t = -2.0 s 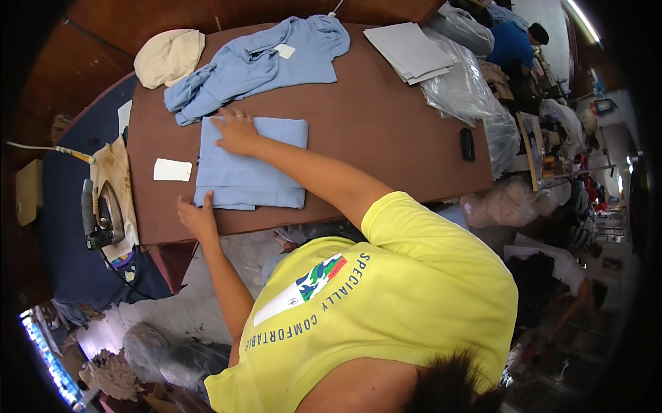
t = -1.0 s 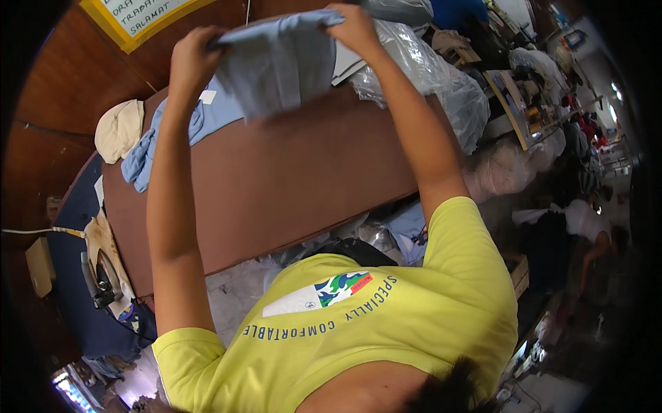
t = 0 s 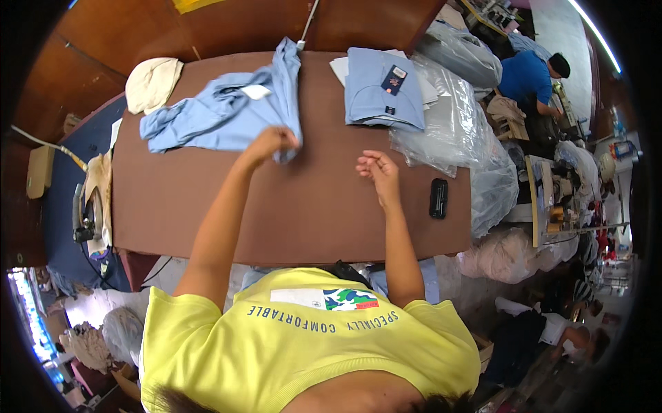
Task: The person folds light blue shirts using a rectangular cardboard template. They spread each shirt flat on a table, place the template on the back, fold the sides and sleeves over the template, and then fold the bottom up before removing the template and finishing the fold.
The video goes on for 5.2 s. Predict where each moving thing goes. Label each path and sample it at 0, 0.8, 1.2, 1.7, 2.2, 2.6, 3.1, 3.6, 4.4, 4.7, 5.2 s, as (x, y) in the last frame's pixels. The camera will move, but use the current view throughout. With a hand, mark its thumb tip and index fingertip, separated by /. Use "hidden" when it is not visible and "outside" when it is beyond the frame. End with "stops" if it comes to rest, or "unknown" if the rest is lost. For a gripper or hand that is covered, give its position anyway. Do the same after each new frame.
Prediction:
light blue shirt: (238, 112) (235, 189) (261, 209) (227, 123) (214, 134) (271, 184) (258, 198) (253, 192) (242, 193) (253, 191) (265, 193)
left hand: (286, 137)/(283, 140) (235, 244)/(248, 228) (164, 285)/(168, 279) (50, 113)/(55, 96) (133, 234)/(142, 220) (180, 231)/(175, 231) (167, 252)/(158, 248) (162, 207)/(153, 203) (158, 157)/(152, 160) (165, 142)/(158, 143) (168, 113)/(165, 112)
right hand: (371, 157)/(367, 149) (234, 234)/(235, 222) (443, 197)/(444, 184) outside (459, 147)/(459, 137) (416, 208)/(425, 205) (398, 240)/(409, 237) (371, 164)/(377, 165) (313, 144)/(317, 136) (361, 128)/(371, 115) (354, 155)/(368, 140)

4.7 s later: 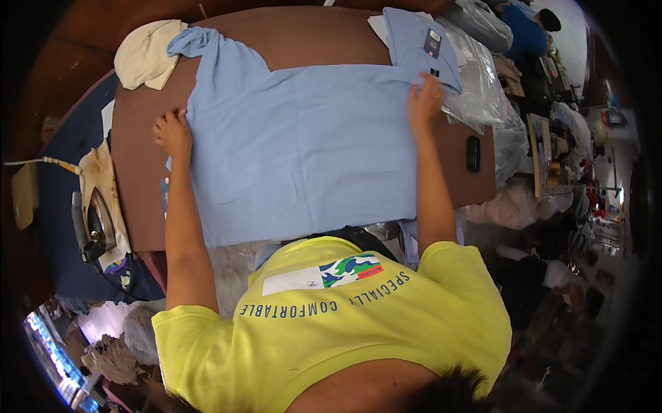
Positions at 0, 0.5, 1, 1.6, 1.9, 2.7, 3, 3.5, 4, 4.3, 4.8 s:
light blue shirt: (303, 153) (310, 154) (312, 152) (312, 142) stops
rectangular cardboard template: hidden hidden hidden hidden (467, 55) (555, 103) (421, 195) (230, 233) (205, 243) (202, 245) (199, 242)
left hand: (182, 111)/(172, 114) (181, 78)/(176, 78) (200, 153)/(187, 142) (385, 106)/(399, 90) (426, 87)/(442, 78) (428, 84)/(420, 70) (339, 169)/(325, 142) (204, 188)/(188, 166) (236, 181)/(212, 169) stops
right hand: (413, 88)/(423, 76) (398, 113)/(409, 98) (433, 152)/(437, 146) (454, 54)/(460, 53) (451, 53)/(459, 52) (504, 95)/(510, 98) (352, 202)/(353, 182) (293, 190)/(294, 159) (288, 187)/(284, 158) (287, 190)/(282, 159) (284, 195)/(277, 166)

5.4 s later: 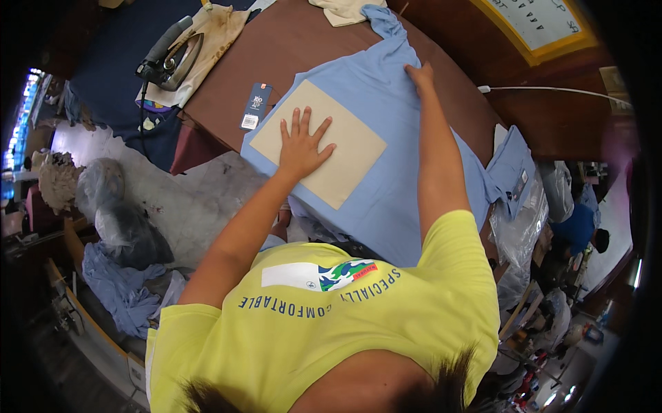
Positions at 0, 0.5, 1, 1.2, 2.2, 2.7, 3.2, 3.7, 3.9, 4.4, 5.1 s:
light blue shirt: (391, 165) (365, 184) (364, 189) (365, 194) (366, 177) (377, 189) (372, 190) (379, 188) (384, 196) (372, 183) (387, 189)
left hand: (333, 145)/(330, 118) (316, 150)/(308, 123) (307, 140)/(297, 115) (311, 142)/(301, 117) (325, 130)/(314, 101) (297, 125)/(310, 120) (295, 122)/(311, 117) (312, 106)/(328, 96) (304, 102)/(314, 81) (274, 185)/(274, 172) (289, 105)/(291, 109)
right hand: (407, 63)/(419, 65) (413, 183)/(404, 169) (469, 237)/(474, 230) (443, 283)/(450, 277) (487, 210)/(492, 217) (319, 249)/(315, 232) (324, 246)/(326, 227) (447, 194)/(455, 189) (448, 216)/(456, 214) (409, 279)/(416, 273) (477, 269)/(474, 264)

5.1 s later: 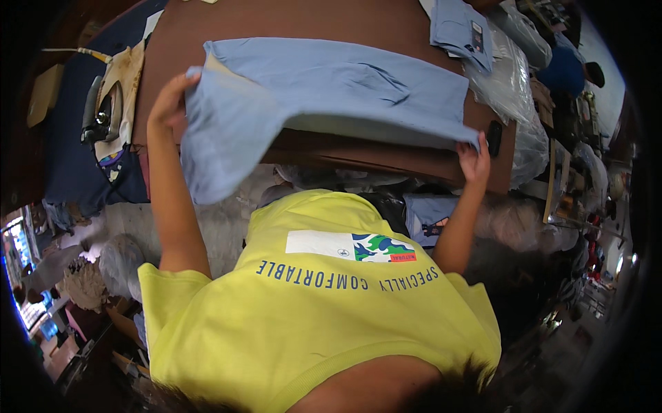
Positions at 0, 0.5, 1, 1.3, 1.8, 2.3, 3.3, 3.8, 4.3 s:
light blue shirt: (326, 93) (337, 85) (323, 75) (318, 80) (329, 76) (330, 87) (338, 83) (353, 83) (354, 86)
left hand: (197, 79)/(203, 81) (235, 35)/(240, 36) (194, 66)/(200, 67) (200, 97)/(205, 100) (195, 90)/(202, 97) (194, 88)/(201, 97) (230, 78)/(234, 68) (246, 77)/(257, 63) (244, 75)/(247, 74)
right hand: (482, 137)/(476, 134) (464, 96)/(459, 94) (312, 102)/(307, 98) (230, 155)/(220, 143) (233, 136)/(228, 134) (317, 79)/(306, 77) (407, 104)/(404, 82) (385, 115)/(386, 101) (399, 117)/(398, 112)

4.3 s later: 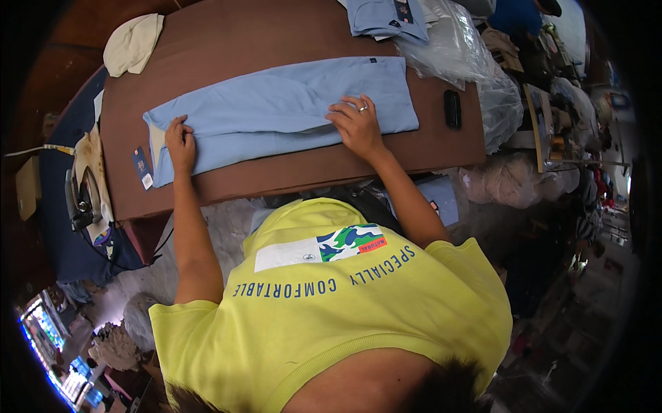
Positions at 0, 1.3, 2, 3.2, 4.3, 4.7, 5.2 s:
light blue shirt: (281, 112) (265, 116) (264, 116) (195, 141) (236, 153) (237, 154) (224, 161)
left hand: (186, 134)/(188, 132) (317, 99)/(312, 84) (371, 133)/(367, 103) (151, 171)/(159, 156) (185, 133)/(170, 129) (196, 138)/(184, 140) (167, 146)/(177, 139)
right hand: (336, 126)/(333, 122) (350, 96)/(359, 73) (378, 96)/(365, 83) (160, 108)/(164, 101) (254, 111)/(264, 106) (245, 100)/(256, 97) (243, 88)/(244, 92)

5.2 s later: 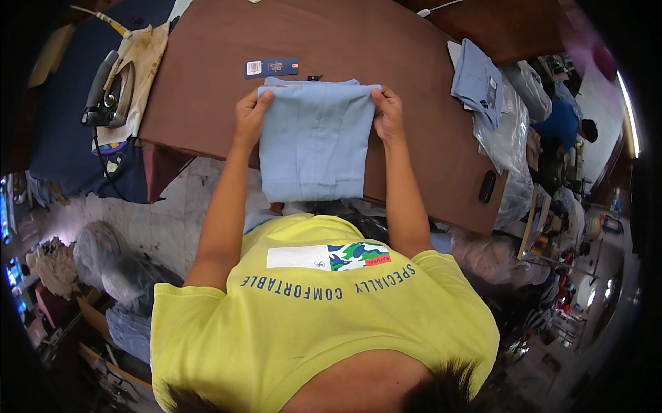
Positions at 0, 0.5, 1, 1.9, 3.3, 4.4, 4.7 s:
left hand: (270, 92)/(279, 92) (284, 94)/(279, 88) (282, 95)/(279, 88) (282, 114)/(264, 117) (293, 197)/(288, 192) unknown
right hand: (374, 90)/(369, 92) (350, 89)/(351, 85) (351, 84)/(357, 79) (351, 99)/(361, 85) (326, 199)/(332, 197) (357, 119)/(362, 122) (353, 94)/(360, 102)

